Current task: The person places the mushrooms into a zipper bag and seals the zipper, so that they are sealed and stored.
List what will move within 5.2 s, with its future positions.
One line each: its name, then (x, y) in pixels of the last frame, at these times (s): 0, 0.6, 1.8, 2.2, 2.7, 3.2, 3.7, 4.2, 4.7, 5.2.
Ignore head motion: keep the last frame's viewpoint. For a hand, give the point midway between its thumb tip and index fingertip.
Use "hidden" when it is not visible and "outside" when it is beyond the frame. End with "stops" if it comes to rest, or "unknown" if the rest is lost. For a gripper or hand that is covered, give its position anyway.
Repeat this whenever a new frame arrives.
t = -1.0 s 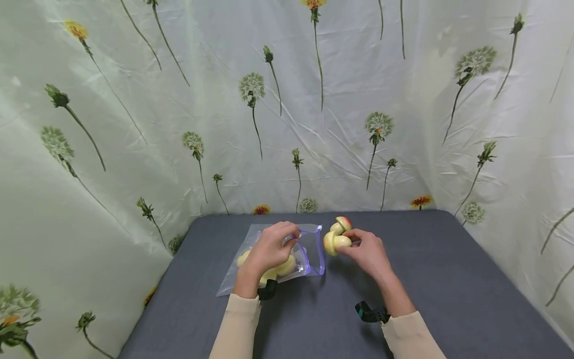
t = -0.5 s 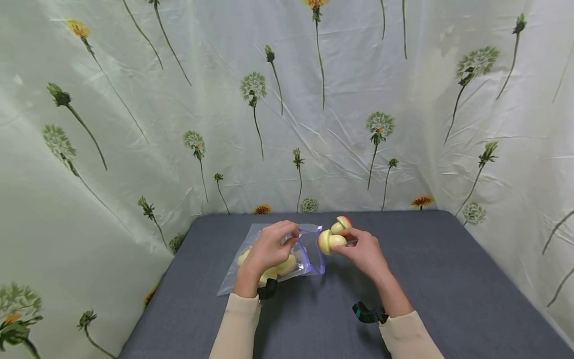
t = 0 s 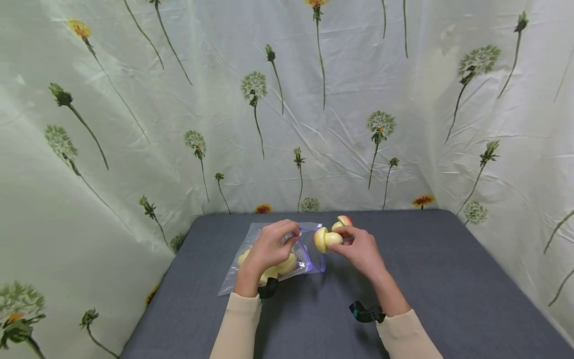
cream toy mushroom with reddish cap: (326, 239) (318, 239) (310, 237) (306, 236) (303, 233) (300, 231) (294, 235) (291, 238) (281, 243) (280, 244)
left hand: (296, 240) (295, 239) (288, 232) (286, 230) (283, 228) stops
right hand: (329, 240) (322, 241) (312, 237) (308, 236) (303, 234) (299, 234) (294, 235) (292, 237) (284, 240) (292, 240)

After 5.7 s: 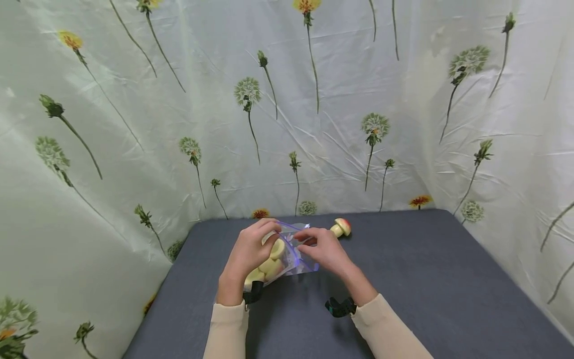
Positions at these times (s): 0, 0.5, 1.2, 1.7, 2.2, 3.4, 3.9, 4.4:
right hand: (293, 244) (299, 241) (313, 234) (318, 228) (320, 223) (329, 227) (333, 232) (335, 236)

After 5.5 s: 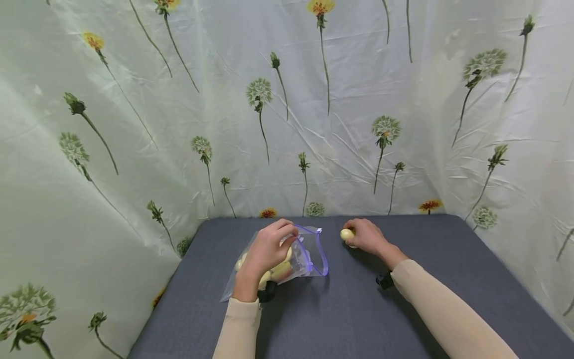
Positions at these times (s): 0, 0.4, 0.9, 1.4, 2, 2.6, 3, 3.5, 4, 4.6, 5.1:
cream toy mushroom with reddish cap: (349, 235) (351, 234) (353, 233) (353, 237) (353, 238) (350, 239) (348, 239) (345, 240) (337, 242) (326, 247) (319, 253)
right hand: (343, 237) (345, 235) (346, 233) (347, 235) (350, 237) (348, 237) (349, 239) (347, 240) (339, 243) (328, 248) (322, 252)

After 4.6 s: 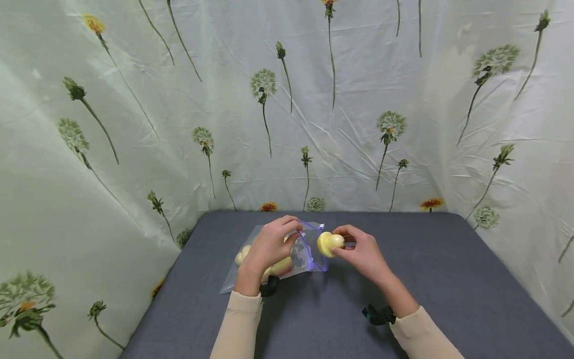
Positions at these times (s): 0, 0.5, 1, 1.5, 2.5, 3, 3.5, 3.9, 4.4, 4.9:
cream toy mushroom with reddish cap: (329, 243) (322, 249) (317, 252) (310, 248) (300, 256) (298, 258) (298, 259) stops
left hand: (299, 236) (299, 236) (298, 235) (297, 235) (298, 236) (299, 237) (300, 237) (301, 239) (305, 241) (314, 245)
right hand: (329, 244) (323, 248) (317, 251) (310, 248) (307, 248) (310, 248) (322, 240) (327, 233) (326, 230) (324, 229)

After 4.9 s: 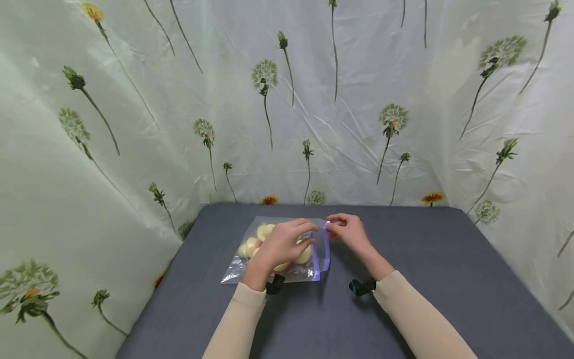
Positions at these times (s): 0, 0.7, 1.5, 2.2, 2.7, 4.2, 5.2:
clear zipper bag with purple seal: (281, 249) (282, 254) (282, 253) (281, 252) (283, 253) (284, 256) (287, 259)
left hand: (315, 239) (322, 268) (315, 298) (312, 288) (318, 294) (323, 309) (323, 214)

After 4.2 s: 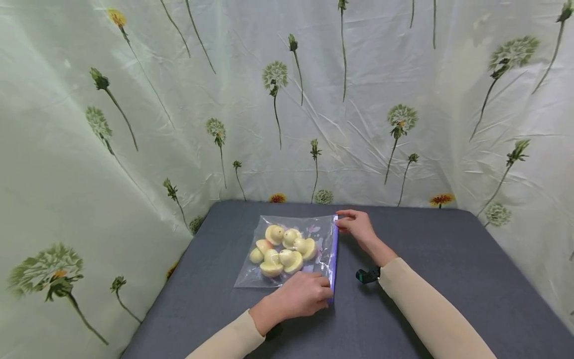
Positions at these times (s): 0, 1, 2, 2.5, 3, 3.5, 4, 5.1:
left hand: (327, 304) (330, 212) (329, 215) (328, 216) (328, 216) (327, 215) (324, 215) (321, 216)
right hand: (334, 218) (334, 217) (331, 215) (331, 216) (330, 217) (330, 220) (328, 224) (327, 233)

